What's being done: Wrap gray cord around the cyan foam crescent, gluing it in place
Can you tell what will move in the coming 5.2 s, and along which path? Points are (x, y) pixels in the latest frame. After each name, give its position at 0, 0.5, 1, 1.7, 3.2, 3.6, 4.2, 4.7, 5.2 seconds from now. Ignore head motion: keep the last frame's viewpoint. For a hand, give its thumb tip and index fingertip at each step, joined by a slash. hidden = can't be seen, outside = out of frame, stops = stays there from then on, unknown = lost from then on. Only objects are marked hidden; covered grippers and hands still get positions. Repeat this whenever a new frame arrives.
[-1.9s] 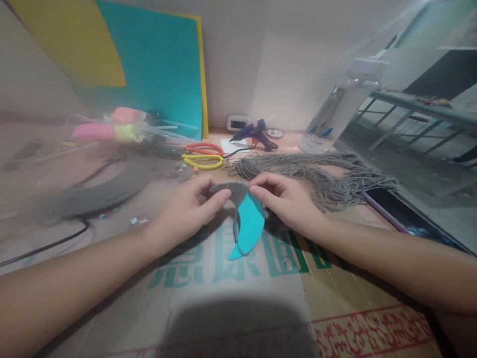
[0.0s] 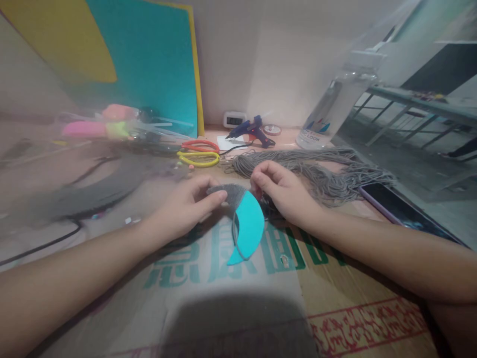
cyan foam crescent: (248, 211) (246, 196) (247, 198) (247, 198) (250, 216) (251, 210) (233, 199) (237, 201) (238, 201)
gray cord strand: (237, 244) (231, 232) (231, 234) (231, 234) (240, 252) (239, 249) (230, 226) (229, 233) (229, 234)
left hand: (229, 192)/(216, 202) (221, 181)/(212, 190) (221, 182)/(213, 192) (222, 182)/(213, 192) (233, 204)/(225, 213) (232, 198)/(222, 208) (230, 192)/(222, 199) (230, 205)/(221, 213) (233, 204)/(220, 213)
right hand: (252, 173)/(258, 182) (254, 171)/(254, 182) (254, 176)/(262, 181) (254, 171)/(262, 187) (242, 195)/(241, 196) (246, 183)/(251, 184) (242, 190)/(249, 204) (247, 183)/(250, 187) (246, 183)/(251, 192)

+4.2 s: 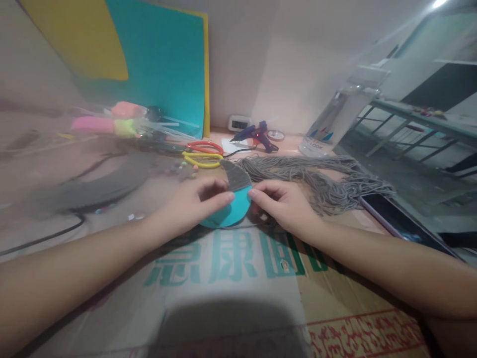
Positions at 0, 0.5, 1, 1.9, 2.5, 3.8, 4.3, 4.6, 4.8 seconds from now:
cyan foam crescent: (237, 202) (240, 203) (241, 204) (242, 205) (235, 217) (235, 216) (237, 215) (237, 216) (235, 219)
gray cord strand: (233, 228) (232, 235) (231, 236) (232, 235) (216, 248) (216, 249) (218, 254) stops
left hand: (234, 195)/(226, 201) (233, 207)/(224, 215) (236, 206)/(223, 215) (238, 209)/(223, 217) (235, 198)/(224, 207) (230, 187)/(218, 195) (232, 191)/(225, 199) (232, 191)/(222, 200) (232, 194)/(219, 201)
right hand: (247, 193)/(252, 208) (252, 186)/(254, 190) (250, 186)/(255, 195) (249, 184)/(258, 199) (244, 195)/(250, 206) (245, 194)/(247, 203) (249, 189)/(254, 208) (246, 194)/(250, 204) (244, 200)/(247, 207)

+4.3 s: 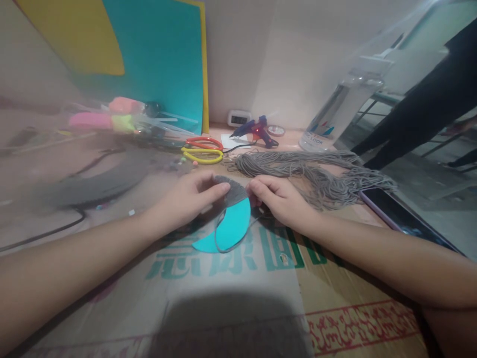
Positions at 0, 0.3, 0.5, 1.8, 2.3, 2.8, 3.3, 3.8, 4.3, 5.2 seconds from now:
cyan foam crescent: (237, 210) (237, 211) (235, 214) (235, 202) (238, 197) (238, 200) (239, 208) (239, 209) (240, 205) (236, 203)
gray cord strand: (218, 248) (218, 248) (216, 250) (226, 243) (228, 239) (227, 243) (223, 247) (222, 246) (222, 244) (224, 240)
left hand: (231, 186)/(224, 195) (232, 186)/(222, 196) (232, 190)/(219, 197) (231, 182)/(219, 190) (222, 167)/(220, 187) (226, 177)/(216, 190) (232, 184)/(222, 196) (234, 189)/(222, 192) (219, 164)/(223, 193) (226, 177)/(219, 187)
right hand: (248, 184)/(253, 203) (246, 189)/(249, 198) (243, 195)/(247, 202) (250, 177)/(247, 186) (248, 186)/(249, 193) (247, 183)/(253, 196) (246, 187)/(247, 195) (245, 188)/(247, 195) (246, 185)/(250, 193) (251, 179)/(249, 188)

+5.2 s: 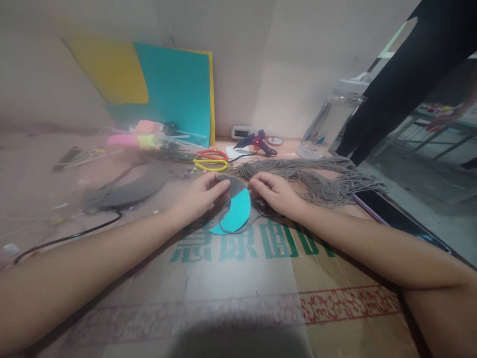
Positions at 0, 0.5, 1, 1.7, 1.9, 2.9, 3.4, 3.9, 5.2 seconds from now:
dark blue hot glue gun: (256, 141) (256, 141) (256, 140) (282, 129) (286, 159) (272, 200) stops
right hand: (252, 183)/(250, 191) (269, 162)/(265, 156) (257, 151)/(260, 146) (271, 144)/(267, 143) (272, 171)/(270, 173) (259, 212)/(264, 208) (259, 210)/(265, 208) (257, 212)/(265, 210) (259, 208)/(269, 207)

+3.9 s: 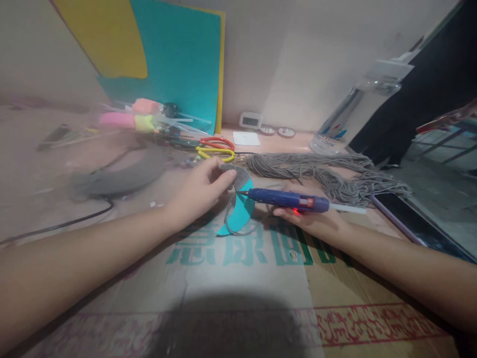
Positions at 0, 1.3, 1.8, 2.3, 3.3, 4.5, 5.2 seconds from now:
dark blue hot glue gun: (291, 201) (291, 199) (292, 197) (293, 196) (297, 192) (297, 188) (330, 150)
right hand: (268, 212)/(276, 210) (271, 208)/(282, 206) (271, 206)/(284, 205) (271, 206)/(274, 199) (278, 199)/(290, 201) (280, 196)/(297, 199) (317, 157)/(302, 174)

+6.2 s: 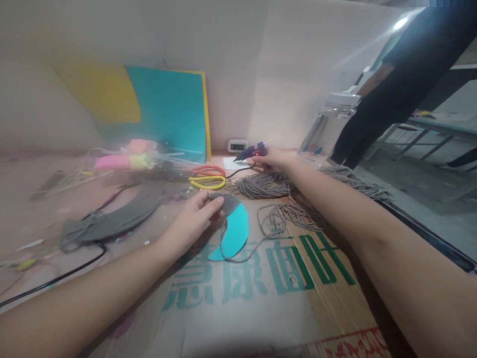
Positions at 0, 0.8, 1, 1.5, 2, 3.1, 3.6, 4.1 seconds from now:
cyan foam crescent: (237, 219) (242, 209) (247, 207) (240, 195) (241, 198) (243, 209) (243, 211) (246, 219)
gray cord strand: (235, 261) (235, 261) (235, 261) (235, 242) (232, 241) (254, 213) (249, 219) (250, 215)
left hand: (228, 198)/(218, 205) (221, 198)/(217, 201) (228, 200)/(222, 207) (217, 191)/(215, 199) (219, 193)/(215, 201) (221, 198)/(216, 206) (223, 201)/(218, 207) (227, 206)/(220, 212)
right hand: (252, 161)/(258, 159) (250, 209)/(254, 213) (252, 205)/(256, 211) (243, 264)/(247, 248) (247, 279)/(245, 241) (284, 201)/(286, 196) (252, 218)/(244, 193) (257, 208)/(257, 210)

